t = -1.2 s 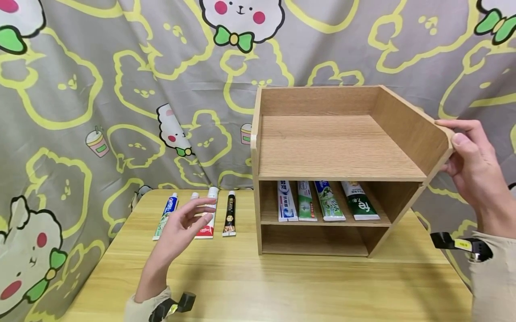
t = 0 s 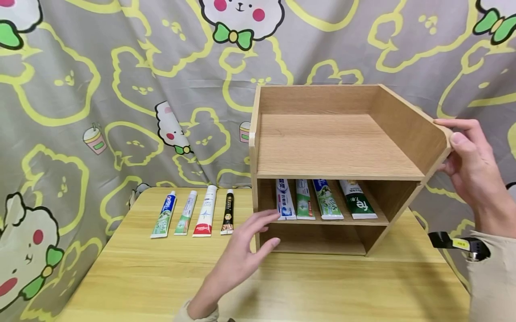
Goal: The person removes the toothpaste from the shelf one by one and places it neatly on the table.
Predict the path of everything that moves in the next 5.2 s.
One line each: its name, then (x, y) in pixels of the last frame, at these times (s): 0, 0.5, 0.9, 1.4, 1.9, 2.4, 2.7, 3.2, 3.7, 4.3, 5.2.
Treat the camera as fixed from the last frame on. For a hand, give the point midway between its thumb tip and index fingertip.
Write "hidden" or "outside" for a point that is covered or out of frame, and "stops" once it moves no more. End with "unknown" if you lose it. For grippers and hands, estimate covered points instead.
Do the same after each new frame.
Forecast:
white and blue toothpaste tube: (284, 197) (284, 197) (286, 199) (285, 191) (286, 196) (287, 195) (289, 201) (291, 204) (291, 211) (281, 218) (250, 249)
left hand: (280, 227) (296, 209) (296, 201) (295, 200) (293, 199) (294, 201) (295, 205) (296, 212) (294, 219) (283, 229) (250, 254)

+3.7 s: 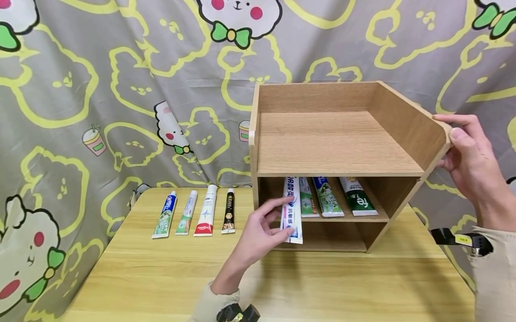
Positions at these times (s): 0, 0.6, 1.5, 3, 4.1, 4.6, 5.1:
white and blue toothpaste tube: (292, 208) (281, 216) (252, 248) (228, 260) stops
left hand: (295, 216) (284, 227) (252, 253) (228, 263) (233, 271) (232, 272) (227, 267)

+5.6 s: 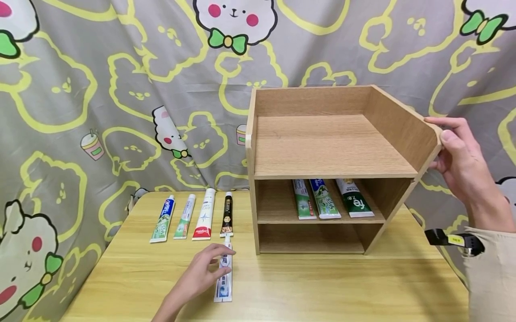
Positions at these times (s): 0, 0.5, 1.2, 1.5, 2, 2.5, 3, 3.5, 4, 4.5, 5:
left hand: (234, 264) (248, 255) (273, 237) (283, 232) (293, 219) (303, 211) (310, 203) (314, 202) (309, 201) (302, 202) (301, 203)

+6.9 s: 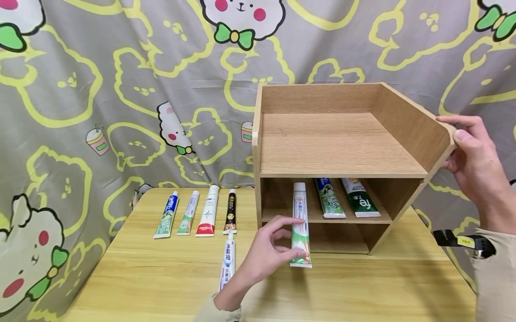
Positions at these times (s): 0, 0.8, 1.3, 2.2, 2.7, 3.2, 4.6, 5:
white and light green toothpaste tube: (301, 224) (287, 243) (271, 250) (242, 259) (225, 265) (211, 267) (200, 267) (199, 267)
left hand: (306, 240) (292, 258) (276, 266) (245, 274) (226, 276) (213, 277) (202, 274) (200, 274)

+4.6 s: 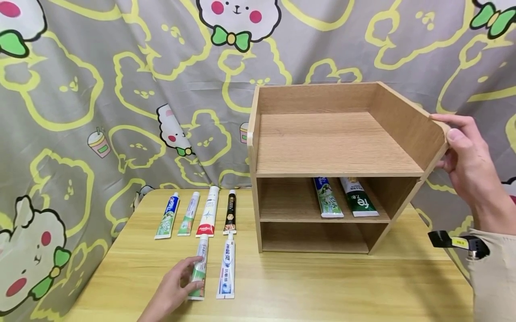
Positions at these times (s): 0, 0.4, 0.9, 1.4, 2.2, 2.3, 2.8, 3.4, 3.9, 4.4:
left hand: (202, 274) (200, 274) (199, 272) (196, 258) (212, 241) (215, 241) (236, 238) (270, 238) (294, 238) (317, 219)

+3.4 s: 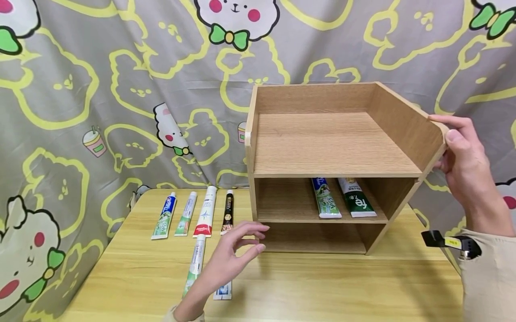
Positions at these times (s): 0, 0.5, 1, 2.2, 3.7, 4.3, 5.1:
blue and green Crest toothpaste tube: (324, 197) (324, 197) (324, 197) (325, 196) (324, 200) (325, 205) (319, 212)
left hand: (267, 239) (291, 239) (315, 220) (336, 198) (334, 204) (332, 207) (324, 218)

